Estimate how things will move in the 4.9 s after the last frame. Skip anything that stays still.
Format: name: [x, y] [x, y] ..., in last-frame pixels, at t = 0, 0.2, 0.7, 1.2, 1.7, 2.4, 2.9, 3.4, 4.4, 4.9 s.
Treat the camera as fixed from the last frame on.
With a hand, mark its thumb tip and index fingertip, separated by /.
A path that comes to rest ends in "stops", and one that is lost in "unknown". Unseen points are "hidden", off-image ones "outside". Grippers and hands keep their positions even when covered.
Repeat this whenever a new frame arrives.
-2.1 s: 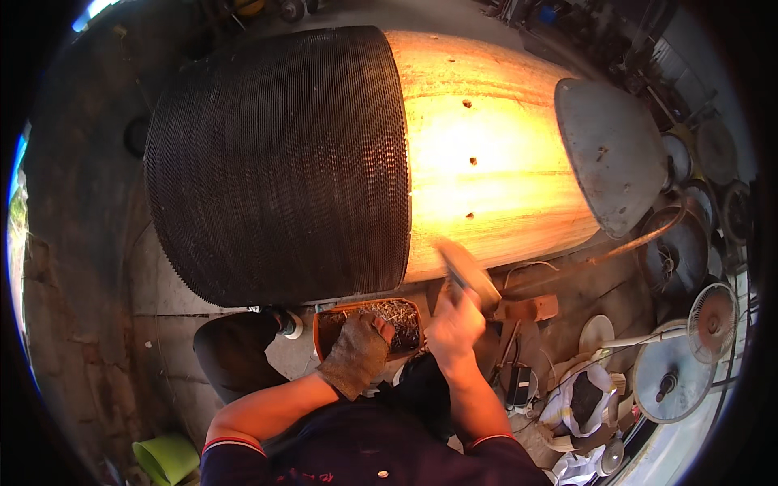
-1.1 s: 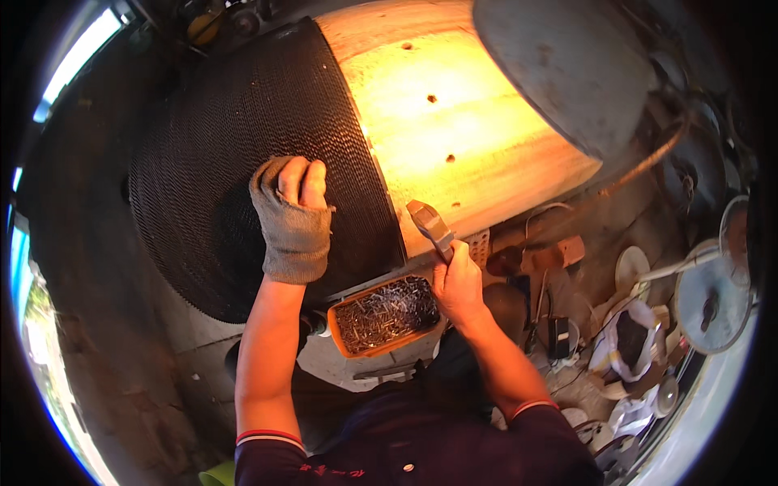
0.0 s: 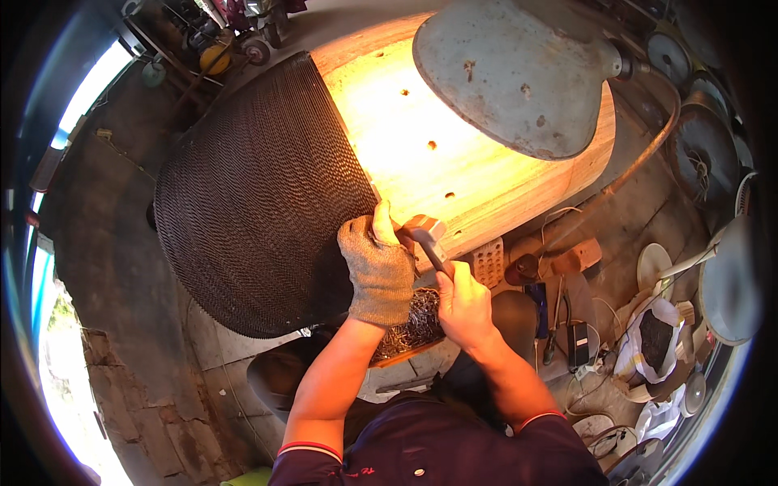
steel hammer: [429, 243] [434, 239] [428, 245] [488, 277] [437, 242] [490, 269] [451, 252] [454, 236] [436, 242] [438, 235]
left hand: [396, 235]/[384, 203] [399, 232]/[386, 201] [405, 321]/[400, 303] [396, 342]/[392, 337] [402, 341]/[395, 336] [339, 211]/[346, 187] [343, 198]/[337, 183] [329, 188]/[330, 170] [381, 230]/[380, 197] [392, 224]/[377, 185]

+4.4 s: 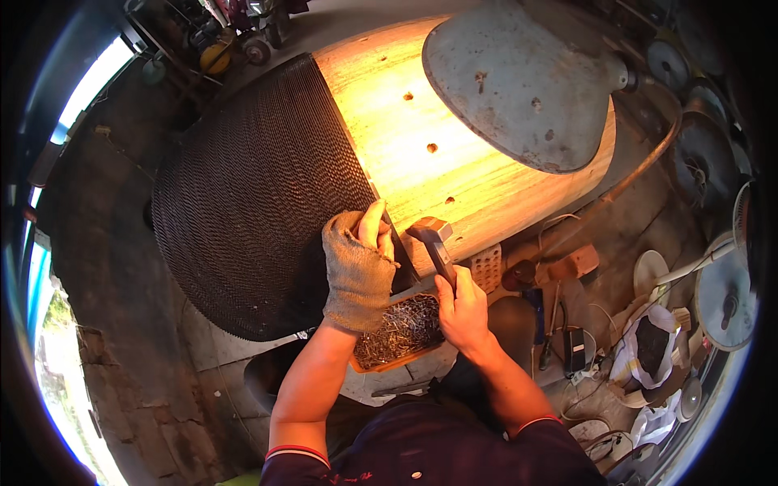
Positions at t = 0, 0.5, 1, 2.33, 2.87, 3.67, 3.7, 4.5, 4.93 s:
steel hammer: [435, 247] [437, 241] [495, 258] [533, 301] [453, 247] [430, 253] [429, 254] [440, 234] [437, 233]
left hand: [380, 235]/[380, 202] [391, 228]/[377, 190] [418, 346]/[410, 335] [341, 207]/[342, 179] [335, 194]/[330, 166] [317, 176]/[326, 150] [331, 188]/[338, 160] [394, 220]/[373, 183] [412, 312]/[411, 286]
right hand: [438, 280]/[446, 270] [442, 273]/[450, 268] [456, 272]/[460, 267] [463, 296]/[464, 289] [447, 278]/[450, 261] [443, 284]/[452, 275] [442, 284]/[450, 275] [444, 265]/[448, 257] [449, 266]/[453, 256]

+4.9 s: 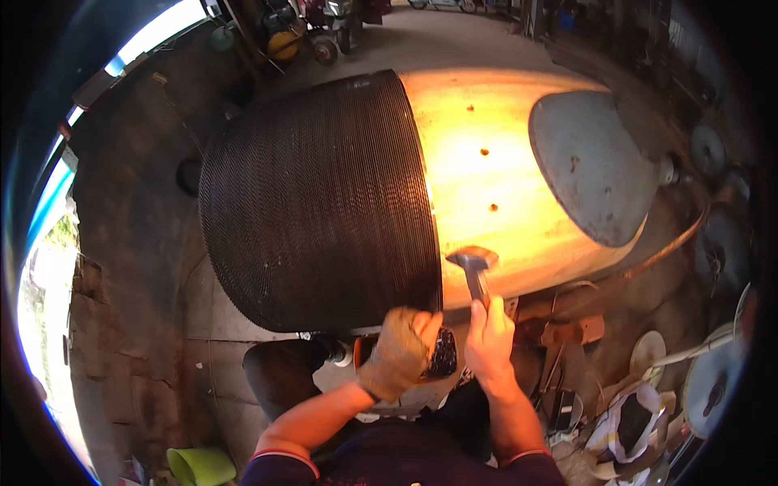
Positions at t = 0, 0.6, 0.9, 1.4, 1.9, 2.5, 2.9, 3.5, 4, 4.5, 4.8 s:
steel hammer: [475, 273] [473, 274] [475, 273] [471, 273] [502, 271] [474, 269] [489, 273] [488, 265] [520, 317] [469, 293] [465, 288]
left hand: [431, 340]/[438, 316] [414, 367]/[410, 366] [421, 371]/[419, 368] [423, 330]/[438, 306] [409, 245]/[419, 227] [409, 241]/[418, 215] [411, 231]/[417, 210] [412, 233]/[419, 209] [402, 206]/[411, 190] [430, 259]/[447, 237] [427, 263]/[438, 230]
right hand: [479, 306]/[483, 298] [473, 304]/[474, 310] [471, 304]/[472, 306] [471, 300]/[472, 302] [494, 291]/[478, 305] [475, 293]/[462, 309] [484, 302]/[485, 302] [477, 297]/[484, 294] [481, 313]/[484, 290] [462, 320]/[469, 315] [464, 316]/[470, 310]

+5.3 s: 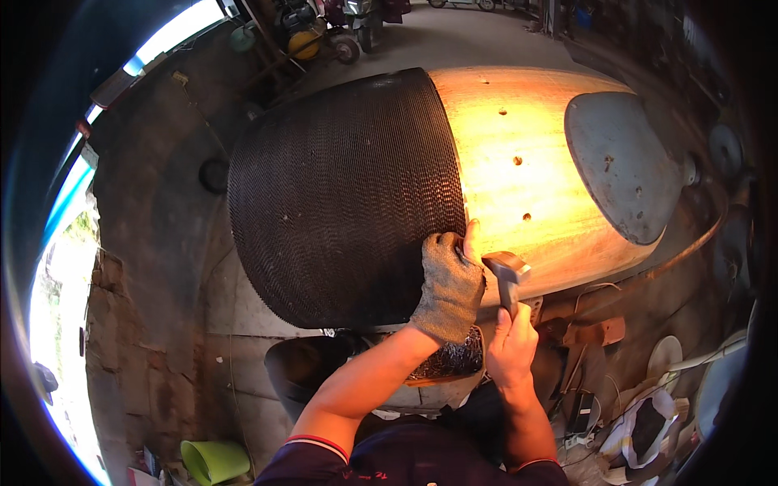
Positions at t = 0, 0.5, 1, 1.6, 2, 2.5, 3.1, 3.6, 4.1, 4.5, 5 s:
steel hammer: [507, 279] [532, 285] [540, 296] [514, 268] [544, 286] [508, 286] [506, 279] [509, 304] [507, 293] [503, 279] [502, 267]
left hand: [469, 253]/[464, 217] [474, 306]/[480, 275] [438, 366]/[435, 361] [440, 364]/[440, 357] [447, 303]/[448, 300] [418, 222]/[428, 202] [407, 210]/[416, 198] [396, 190]/[405, 170] [459, 260]/[470, 234] [461, 258]/[468, 223] [469, 255]/[460, 220]
right hand: [500, 307]/[506, 302] [514, 308]/[516, 310] [514, 318]/[512, 314] [512, 286]/[503, 298] [506, 302]/[514, 288] [505, 312]/[509, 309] [497, 308]/[504, 303] [499, 327]/[504, 322] [500, 322]/[503, 320] [504, 314]/[507, 305] [504, 303]/[510, 295]

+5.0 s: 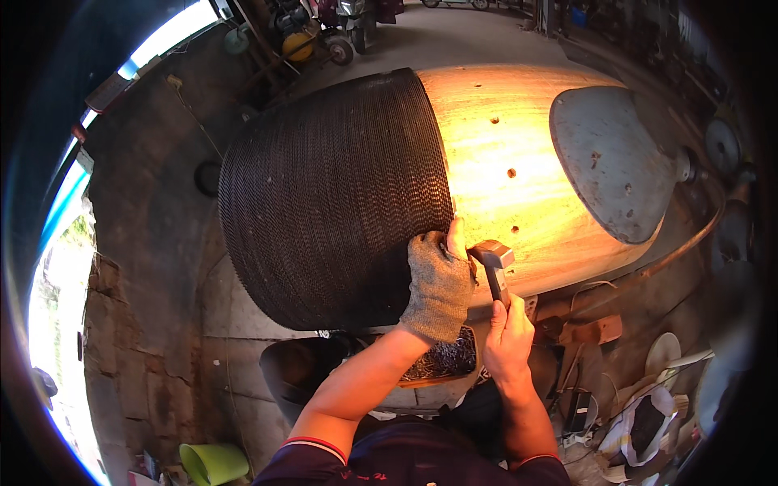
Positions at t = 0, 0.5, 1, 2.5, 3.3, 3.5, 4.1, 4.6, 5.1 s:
steel hammer: [494, 267] [501, 268] [498, 274] [559, 325] [500, 275] [548, 334] [490, 290] [483, 276] [483, 279]
left hand: [460, 256]/[450, 221] [463, 256]/[455, 219] [450, 350]/[456, 336] [406, 224]/[415, 206] [402, 210]/[409, 193] [394, 193]/[399, 177] [444, 263]/[456, 235] [459, 264]/[455, 224] [449, 342]/[453, 321]
right hand: [496, 304]/[502, 296] [502, 303]/[505, 301] [500, 308]/[504, 302] [506, 323]/[510, 313] [496, 309]/[504, 298] [502, 312]/[504, 293] [487, 320]/[492, 319] [485, 311]/[494, 305] [492, 309]/[501, 299]

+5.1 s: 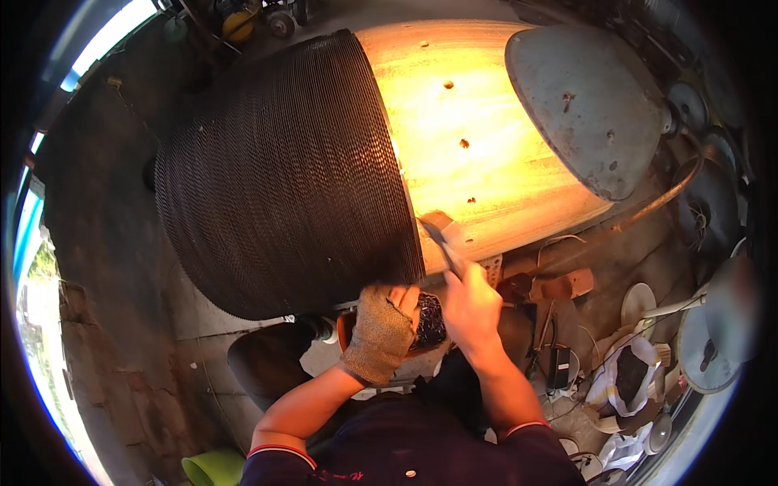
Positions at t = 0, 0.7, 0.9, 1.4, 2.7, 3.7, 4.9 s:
steel hammer: [442, 243] [450, 240] [524, 279] [455, 248] [456, 253] [452, 246] [511, 273]
left hand: [415, 312]/[416, 290] [407, 341]/[404, 336] [417, 345]/[413, 343] [356, 204]/[366, 190] [402, 235]/[414, 203] [411, 333]/[407, 321] [407, 335]/[403, 332]
right hand: [456, 275]/[464, 263] [452, 270]/[457, 268] [464, 280]/[467, 271] [459, 279]/[464, 278] [455, 287]/[457, 286] [458, 280]/[463, 282] [470, 283]/[476, 284]

